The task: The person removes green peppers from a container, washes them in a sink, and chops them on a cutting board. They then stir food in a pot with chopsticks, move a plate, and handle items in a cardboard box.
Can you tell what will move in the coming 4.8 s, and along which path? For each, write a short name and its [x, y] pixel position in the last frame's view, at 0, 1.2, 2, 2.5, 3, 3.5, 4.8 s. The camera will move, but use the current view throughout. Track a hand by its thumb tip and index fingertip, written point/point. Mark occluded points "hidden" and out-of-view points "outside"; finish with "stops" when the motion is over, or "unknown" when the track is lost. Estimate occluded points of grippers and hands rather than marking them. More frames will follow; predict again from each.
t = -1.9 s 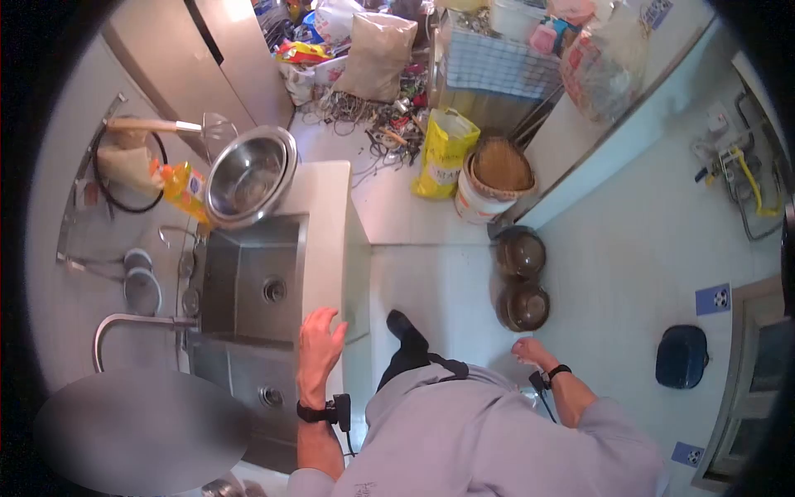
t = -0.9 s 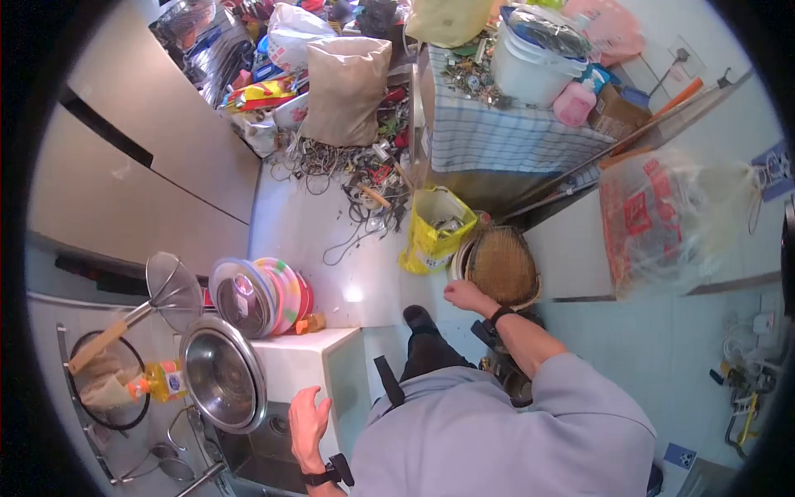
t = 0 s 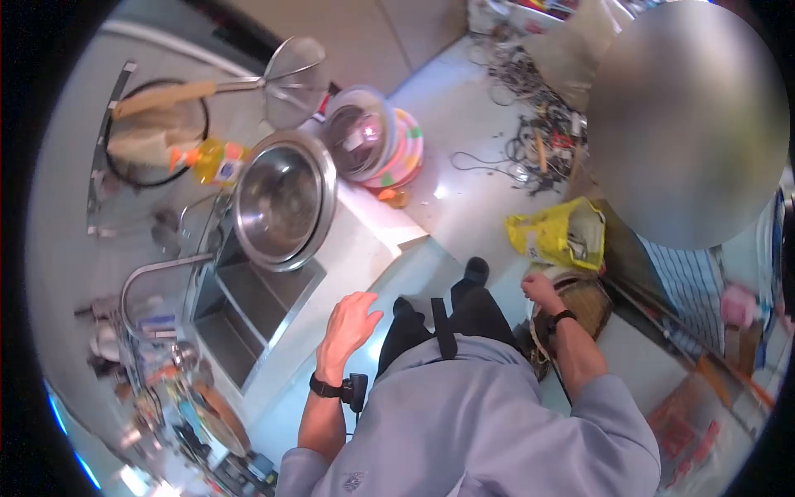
left hand: [379, 316]/[375, 298] [318, 462]/[316, 460] [310, 475]/[313, 474] [293, 488]/[295, 488] [282, 491]/[283, 490] [268, 489]/[270, 489] [230, 483]/[230, 482]
right hand: [523, 284]/[522, 286] [300, 406]/[299, 399] [270, 452]/[271, 449] [258, 472]/[257, 470] [253, 474]/[253, 471] [242, 468]/[242, 465] [203, 475]/[202, 473]

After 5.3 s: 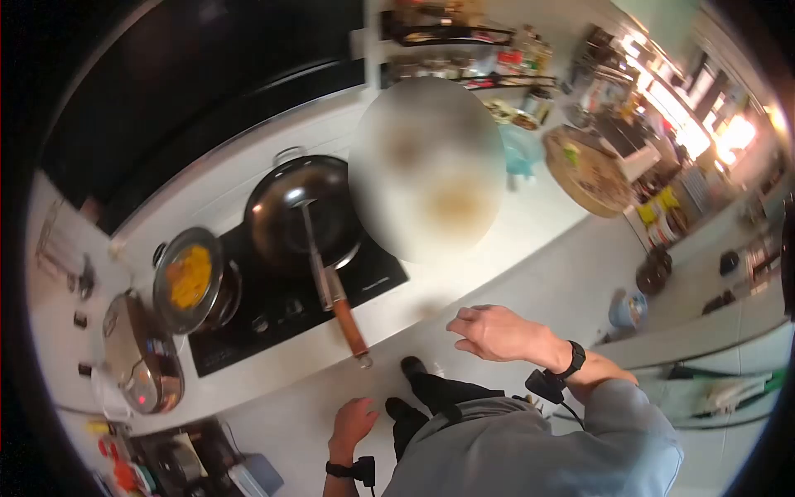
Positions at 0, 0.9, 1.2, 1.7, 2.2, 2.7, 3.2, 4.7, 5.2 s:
pair of dark wooden chopsticks: hidden hidden hidden hidden hidden [616, 57] [638, 56] [512, 420] [253, 432]
left hand: [376, 412]/[369, 401] [574, 284]/[570, 276] [598, 233]/[596, 227] [607, 172]/[603, 168] [597, 177]/[590, 174] [608, 178]/[602, 175] [611, 188]/[605, 185] [492, 455]/[483, 438] [302, 483]/[307, 477]
right hand: [461, 347]/[455, 330] [656, 269]/[654, 262] [666, 208]/[665, 205] [650, 114]/[648, 115] [624, 58]/[622, 54] [618, 52]/[615, 50] [641, 51]/[640, 47] [529, 408]/[525, 418] [262, 429]/[247, 429]

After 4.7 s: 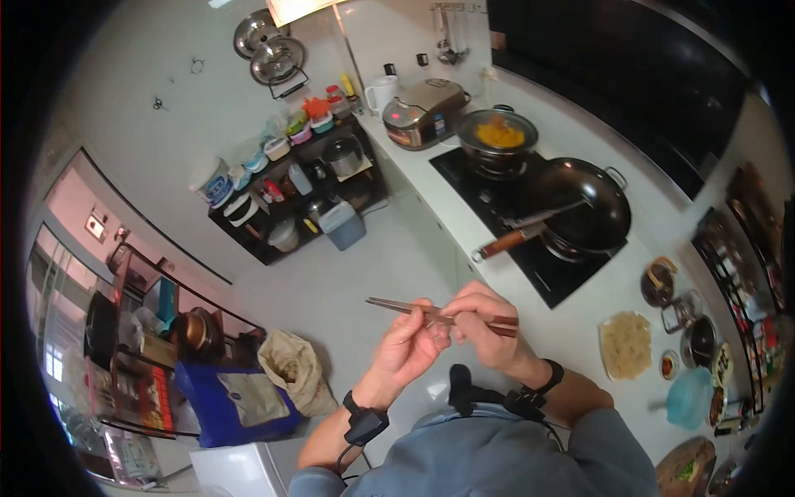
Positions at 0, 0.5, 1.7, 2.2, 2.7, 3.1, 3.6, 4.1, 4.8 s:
pair of dark wooden chopsticks: [442, 317] [425, 155] [498, 107] [492, 107] [504, 107] [494, 102] [494, 105] [502, 107] [489, 95]
glass pot lid: [498, 132] [498, 132] [496, 133] [497, 135] [493, 108] [455, 90] stops
left hand: [407, 308]/[425, 301] [374, 210]/[380, 213] [487, 115]/[501, 111] [492, 114]/[500, 114] [470, 89]/[478, 81] [440, 77]/[445, 75] [433, 81]/[441, 79] [439, 81]/[446, 78] [441, 81]/[447, 77]
right hand: [456, 318]/[446, 314] [428, 160]/[426, 151] [500, 105]/[503, 107] [493, 104]/[498, 107] [507, 102]/[512, 103] [499, 96]/[499, 102] [496, 99]/[496, 105] [503, 101]/[504, 108] [492, 89]/[493, 95]

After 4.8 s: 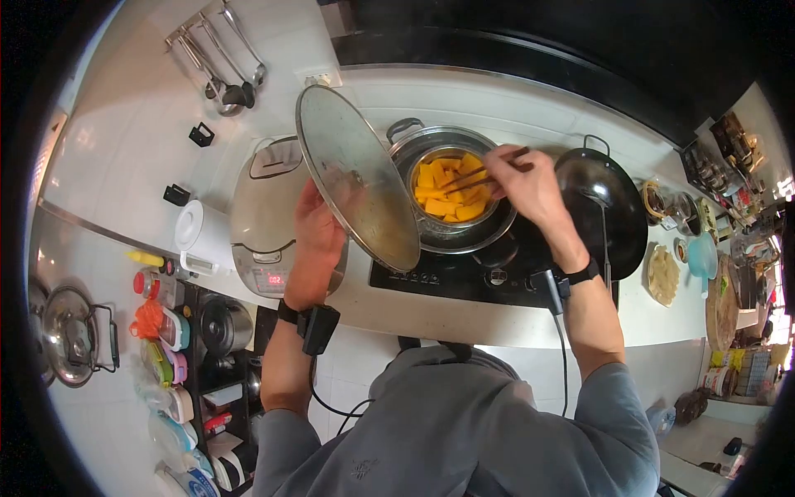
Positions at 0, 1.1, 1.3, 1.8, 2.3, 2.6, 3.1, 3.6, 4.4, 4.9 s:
pair of dark wooden chopsticks: [486, 173] [477, 155] [489, 149] [512, 161] [523, 178] [596, 196] [612, 241] [607, 244] [562, 339] [543, 397]
glass pot lid: [356, 179] [367, 173] [378, 171] [417, 162] [438, 166] [457, 181] stops
left hand: [341, 190]/[336, 168] [347, 181]/[343, 160] [357, 177]/[355, 158] [395, 160]/[390, 139] [418, 159]/[412, 139] [449, 173]/[451, 148] [465, 182]/[471, 164] [463, 186]/[474, 164] [535, 313]/[543, 323] [536, 381]/[539, 380]
right hand: [491, 158]/[488, 165] [476, 144]/[477, 149] [490, 139]/[489, 142] [516, 152]/[512, 153] [525, 174]/[522, 171] [604, 199]/[599, 191] [613, 238]/[609, 229] [614, 245]/[609, 236] [549, 368]/[549, 354] [555, 424]/[542, 416]

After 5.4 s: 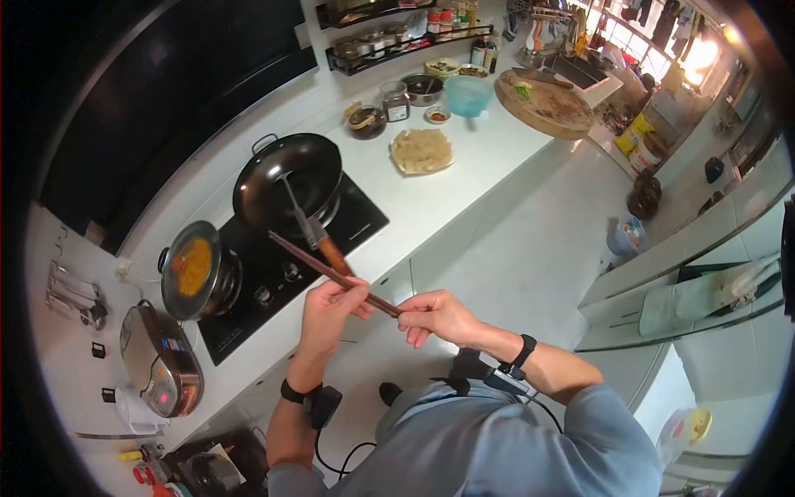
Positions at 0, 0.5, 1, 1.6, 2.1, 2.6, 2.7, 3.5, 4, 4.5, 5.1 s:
pair of dark wooden chopsticks: [340, 278] [471, 179] [474, 123] [432, 81] [426, 86] stops
left hand: [361, 288]/[367, 285] [504, 187]/[504, 190] [503, 133]/[506, 138] [448, 93]/[449, 98] [434, 94]/[436, 96] [435, 88]/[433, 99] [451, 91]/[447, 103] [479, 92]/[469, 101] [409, 170]/[404, 173] [407, 152]/[408, 164] [419, 217]/[418, 226]
right hand: [401, 316]/[394, 319] [521, 216]/[515, 224] [503, 146]/[499, 151] [475, 84]/[473, 91] [478, 79]/[477, 86] [483, 69]/[483, 68] [489, 77]/[491, 74] [495, 85]/[498, 91] [485, 136]/[486, 145] [462, 141]/[460, 148] [471, 169]/[476, 173]

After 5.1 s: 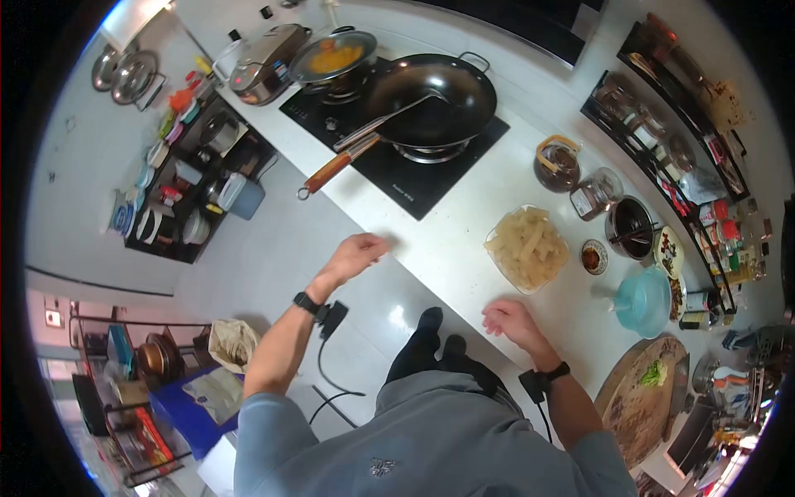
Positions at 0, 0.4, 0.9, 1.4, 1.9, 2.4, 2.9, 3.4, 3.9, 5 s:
left hand: [387, 247]/[386, 250] [338, 341]/[338, 341] [272, 279]/[279, 278] [204, 269]/[209, 268] [163, 261]/[166, 262] [162, 202]/[165, 204] [174, 161]/[177, 163] [191, 137]/[196, 139] [190, 138]/[195, 141] [149, 197]/[153, 199]
right hand: [489, 311]/[486, 318] [434, 319]/[426, 317] [334, 276]/[335, 276] [242, 238]/[246, 240] [194, 199]/[198, 202] [208, 137]/[212, 127] [231, 63]/[234, 51] [234, 57]/[237, 52] [233, 57]/[236, 53] [172, 159]/[173, 157]

